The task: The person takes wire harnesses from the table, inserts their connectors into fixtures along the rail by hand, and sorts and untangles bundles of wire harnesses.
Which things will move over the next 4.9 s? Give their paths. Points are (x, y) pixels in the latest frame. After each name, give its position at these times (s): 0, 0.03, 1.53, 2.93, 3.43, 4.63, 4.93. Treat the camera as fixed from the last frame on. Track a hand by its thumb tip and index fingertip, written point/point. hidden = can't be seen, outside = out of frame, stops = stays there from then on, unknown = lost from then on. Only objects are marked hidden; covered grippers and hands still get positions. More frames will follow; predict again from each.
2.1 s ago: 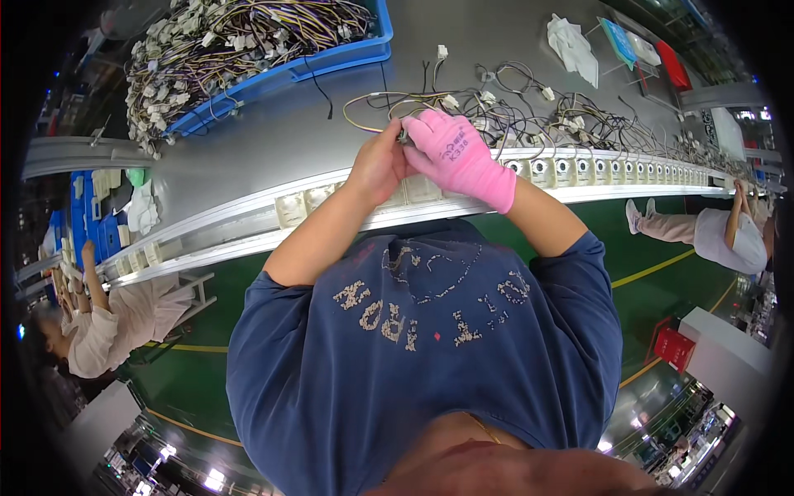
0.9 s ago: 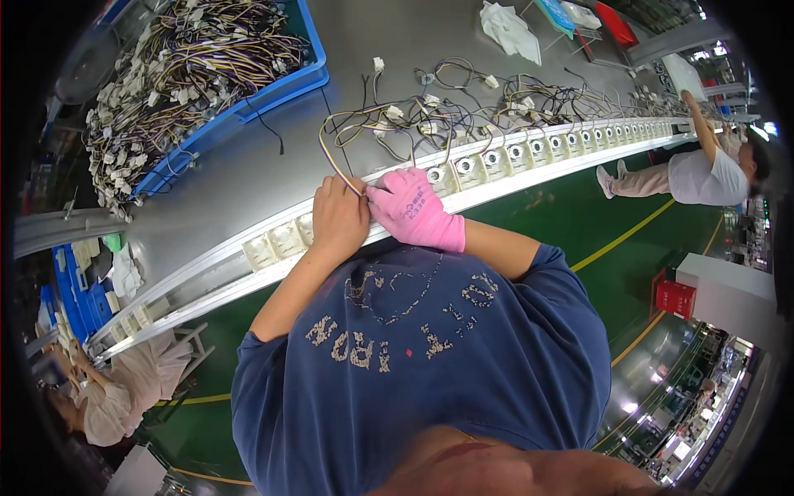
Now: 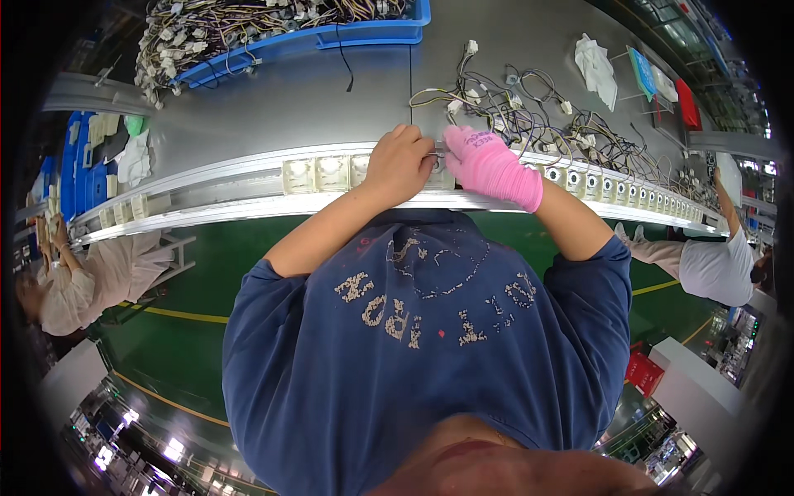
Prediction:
wire harness with white connector: (431, 98) (430, 99) (450, 88) hidden hidden hidden hidden
wire harness with white connector: (536, 81) (536, 81) (541, 68) (405, 107) (403, 76) (382, 83) (379, 86)
left hand: (430, 159)/(427, 154) (430, 159)/(427, 154) (421, 139)/(425, 123) (363, 114)/(350, 160) (375, 93)/(398, 85) (388, 161)/(390, 151) (388, 166)/(388, 156)
right hand: (454, 161)/(452, 147) (451, 163)/(449, 149) (540, 55)/(542, 54) (411, 106)/(399, 88) (380, 134)/(389, 111) (404, 180)/(405, 166) (400, 178)/(404, 169)

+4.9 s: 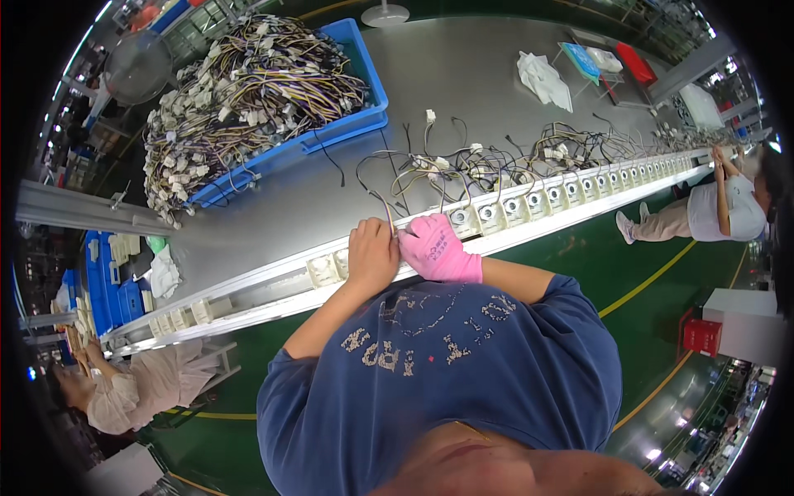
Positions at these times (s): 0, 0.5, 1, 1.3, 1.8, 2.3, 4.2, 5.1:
wire harness with white connector: (365, 176) (369, 177) (377, 184) (377, 185) (377, 185) (384, 182) (350, 188) (350, 188)
white square plastic housing: (201, 311) (201, 311) (201, 311) (201, 311) (201, 311) (201, 311) (270, 282) (384, 254)
white square plastic housing: (181, 319) (181, 319) (181, 319) (181, 319) (181, 319) (181, 319) (254, 287) (356, 262)
white square plastic housing: (165, 324) (165, 324) (165, 324) (165, 324) (165, 324) (165, 324) (238, 295) (327, 271)
left hand: (393, 241)/(391, 232) (398, 240)/(396, 231) (400, 233)/(396, 228) (401, 234)/(395, 229) (402, 232)/(397, 228) (400, 233)/(398, 225) (224, 278)/(212, 286) (296, 268)/(269, 254)
right hand: (406, 248)/(407, 240) (407, 237)/(380, 215) (431, 234)/(416, 220) (427, 236)/(413, 220) (414, 223)/(412, 213) (420, 224)/(418, 216) (362, 254)/(349, 236) (286, 75)/(284, 46)

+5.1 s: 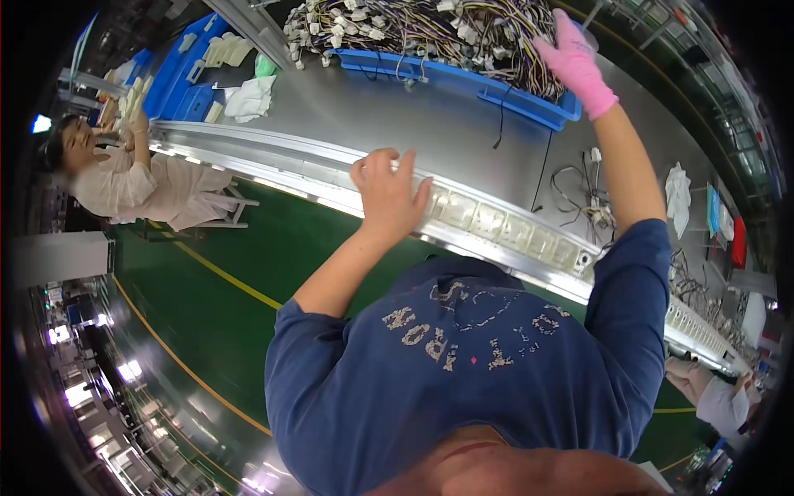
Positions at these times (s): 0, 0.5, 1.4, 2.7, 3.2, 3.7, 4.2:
bundle of wire harnesses: (527, 56) (511, 40) (529, 67) (499, 141) (500, 139) (502, 144) (506, 151)
white bundle tie: hidden hidden hidden hidden hidden (509, 124) (587, 167)
left hand: (424, 186)/(411, 155) (369, 157)/(355, 141) (489, 155)/(496, 129) (492, 93)/(502, 99) (478, 97)/(506, 112) (488, 99)/(510, 117) (491, 100)/(501, 115)
right hand: (541, 31)/(554, 9) (508, 31)/(522, 25) (555, 33)/(555, 19) (516, 122)/(515, 102) (516, 118)/(516, 96) (505, 136)/(499, 134) (596, 170)/(594, 180)

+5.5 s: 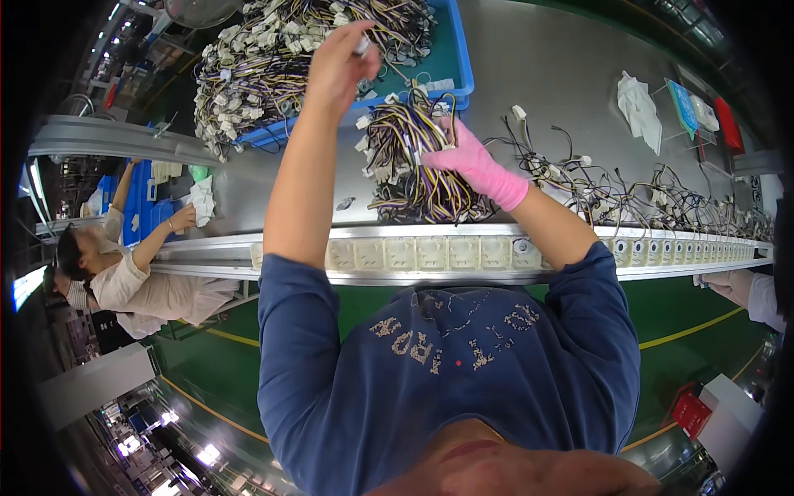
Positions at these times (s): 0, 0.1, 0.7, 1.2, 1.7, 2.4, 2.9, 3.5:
bundle of wire harnesses: (419, 161) (416, 161) (410, 166) (404, 113) (424, 150) (417, 144) (409, 87) (433, 113)
left hand: (359, 32)/(370, 29) (383, 25)/(373, 21) (398, 130)/(409, 138) (389, 64)/(399, 63) (419, 121)/(416, 111) (332, 127)/(331, 134) (378, 6)/(381, 16) (341, 153)/(336, 151)
right hand: (425, 158)/(427, 124) (423, 161)/(427, 127) (423, 155)/(402, 118) (408, 78)/(395, 49) (424, 116)/(415, 115) (501, 88)/(499, 92) (437, 18)/(424, 15) (458, 55)/(461, 52)

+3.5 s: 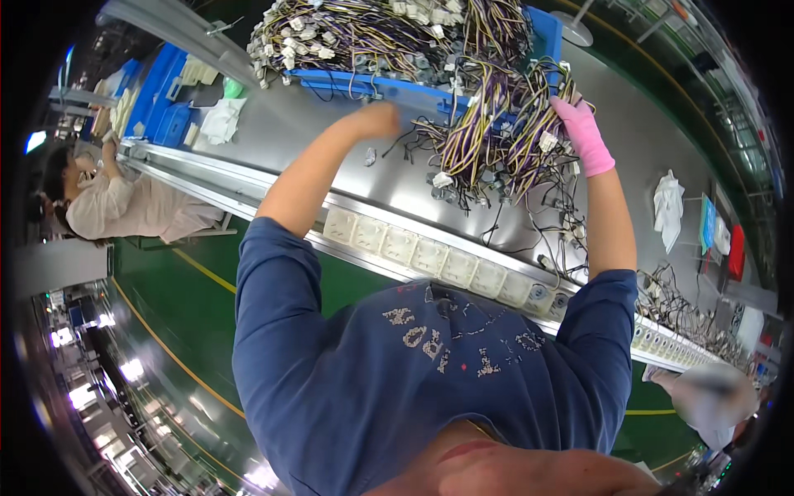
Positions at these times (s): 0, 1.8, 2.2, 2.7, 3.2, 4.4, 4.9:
bundle of wire harnesses: (502, 134) (502, 136) (515, 141) (483, 127) (496, 127) (501, 140) (501, 140)
wire harness with white connector: hidden hidden hidden hidden hidden (481, 108) (462, 85)
left hand: (397, 129)/(392, 126) (488, 124)/(479, 109) (517, 107)/(516, 84) (476, 48)/(468, 63) (447, 85)/(444, 101) (445, 142)/(440, 125) (430, 120)/(433, 96)
right hand: (552, 96)/(552, 93) (524, 82)/(521, 85) (570, 36)/(553, 23) (545, 59)/(525, 70) (599, 60)/(577, 59) (467, 103)/(464, 103) (481, 70)/(479, 71)

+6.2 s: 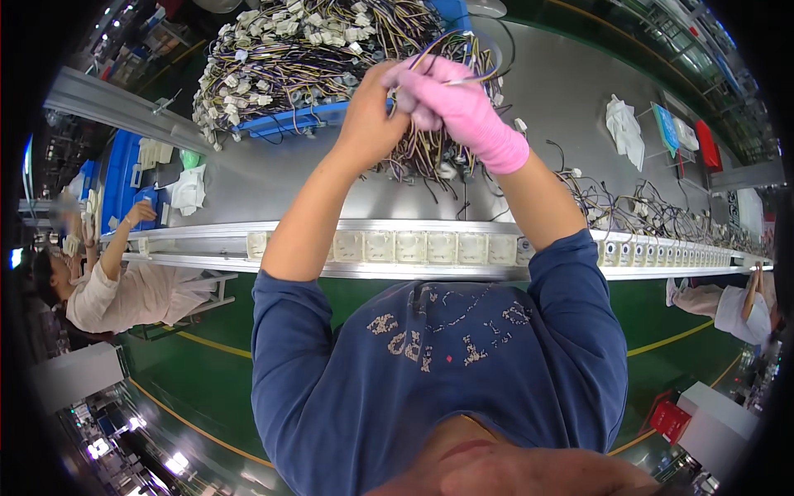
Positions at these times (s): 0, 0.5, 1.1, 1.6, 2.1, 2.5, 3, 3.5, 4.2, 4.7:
wire harness with white connector: (437, 47) (441, 132) (488, 162) (494, 179) (492, 182) (491, 178) (498, 180) (499, 181) (495, 185) (503, 194)
wire harness with white connector: (486, 72) (555, 137) (539, 142) stops
left hand: (413, 103)/(408, 67) (412, 147)/(420, 177) (496, 172)/(506, 179) (488, 234)/(485, 229) (483, 234)/(484, 225) (483, 237)/(484, 227) (485, 237)/(484, 231) (491, 234)/(489, 229) (492, 236)/(493, 230) (362, 183)/(355, 159)
right hand: (414, 71)/(398, 80) (578, 145)/(584, 130) (492, 217)/(491, 203) (496, 246)/(500, 230) (496, 253)/(497, 240) (496, 251)/(499, 243) (507, 239)/(501, 225) (507, 236)/(509, 223) (514, 234)/(512, 226) (518, 232)/(521, 205)

